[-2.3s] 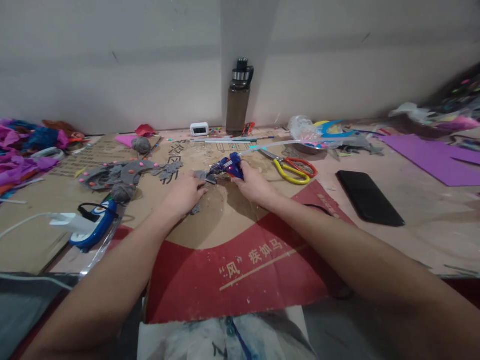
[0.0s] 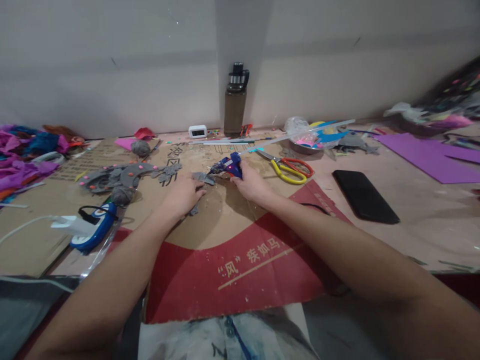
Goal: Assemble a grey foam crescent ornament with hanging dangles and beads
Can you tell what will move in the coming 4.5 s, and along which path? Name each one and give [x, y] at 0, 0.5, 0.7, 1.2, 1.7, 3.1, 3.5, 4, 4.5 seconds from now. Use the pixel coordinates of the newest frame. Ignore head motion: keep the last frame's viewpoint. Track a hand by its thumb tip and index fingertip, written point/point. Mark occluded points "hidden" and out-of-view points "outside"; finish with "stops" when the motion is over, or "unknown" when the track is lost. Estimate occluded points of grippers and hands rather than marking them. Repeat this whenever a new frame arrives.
blue hot glue gun: [229, 164] [227, 166] [228, 165] [228, 164] [228, 166] [228, 165] [232, 163] [238, 162] [241, 165]
grey foam crescent with dangles: [203, 179] [202, 180] [202, 180] [202, 179] [202, 180] [203, 179] [201, 180] [192, 186] [193, 187]
left hand: [205, 189]/[204, 187] [206, 189]/[204, 187] [206, 189]/[204, 187] [206, 189]/[204, 187] [205, 190]/[204, 188] [206, 189]/[204, 188] [205, 188]/[206, 188] [177, 177]/[172, 183] [175, 211]/[171, 210]

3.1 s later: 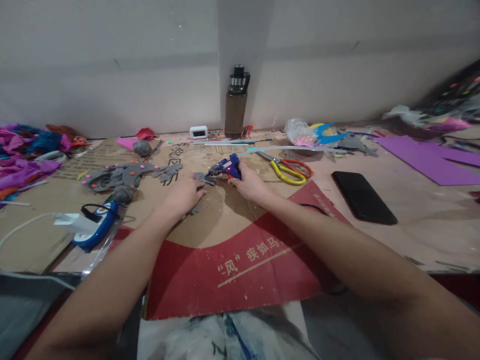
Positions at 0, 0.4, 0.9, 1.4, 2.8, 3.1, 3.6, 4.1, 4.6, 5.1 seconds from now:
blue hot glue gun: [228, 165] [232, 163] [238, 162] [241, 165] [241, 174] stops
grey foam crescent with dangles: [203, 179] [202, 180] [193, 185] [194, 186] [191, 188] [193, 190] [192, 186] [190, 183] [196, 186] [198, 189]
left hand: [206, 189]/[204, 188] [206, 188]/[206, 187] [178, 176]/[173, 182] [176, 210]/[171, 209] [178, 200]/[180, 191] [195, 211]/[204, 195] [188, 181]/[187, 182] [182, 172]/[180, 176] [193, 177]/[190, 182] [196, 184]/[191, 188]
right hand: [230, 179]/[232, 172] [234, 175]/[234, 168] [238, 175]/[237, 169] [241, 175]/[241, 176] [201, 197]/[202, 202] [201, 199]/[199, 205] [204, 186]/[203, 184] [194, 211]/[195, 207] [199, 178]/[189, 159] [192, 176]/[191, 169]

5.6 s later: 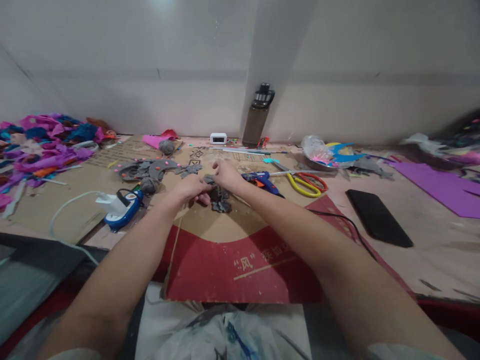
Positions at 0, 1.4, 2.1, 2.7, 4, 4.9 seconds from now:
blue hot glue gun: [258, 178] [258, 178] [254, 178] [255, 177] hidden [234, 169]
left hand: [216, 190]/[210, 193] [200, 170]/[195, 173] [209, 183]/[204, 178] [208, 179]/[207, 180] [211, 183]/[212, 184] [211, 182]/[213, 182]
right hand: [218, 177]/[212, 168] [211, 196]/[209, 197] [254, 182]/[256, 179] [263, 181]/[265, 188] unknown

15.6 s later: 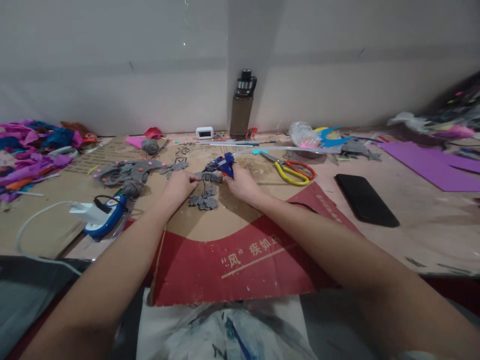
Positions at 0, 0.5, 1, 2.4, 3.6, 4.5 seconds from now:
blue hot glue gun: [223, 164] [225, 164] [225, 164] [226, 164] [230, 152] [214, 154]
grey foam crescent with dangles: [208, 180] [207, 180] [207, 180] [206, 180] [191, 181] [191, 181]
left hand: [197, 182]/[199, 180] [196, 182]/[199, 180] [195, 183]/[199, 180] [195, 183]/[200, 181] [237, 186]/[234, 179] [226, 181]/[221, 187]
right hand: [226, 176]/[227, 172] [228, 177]/[229, 172] [228, 177]/[229, 173] [229, 177]/[230, 173] [226, 166]/[224, 160] [256, 150]/[250, 155]

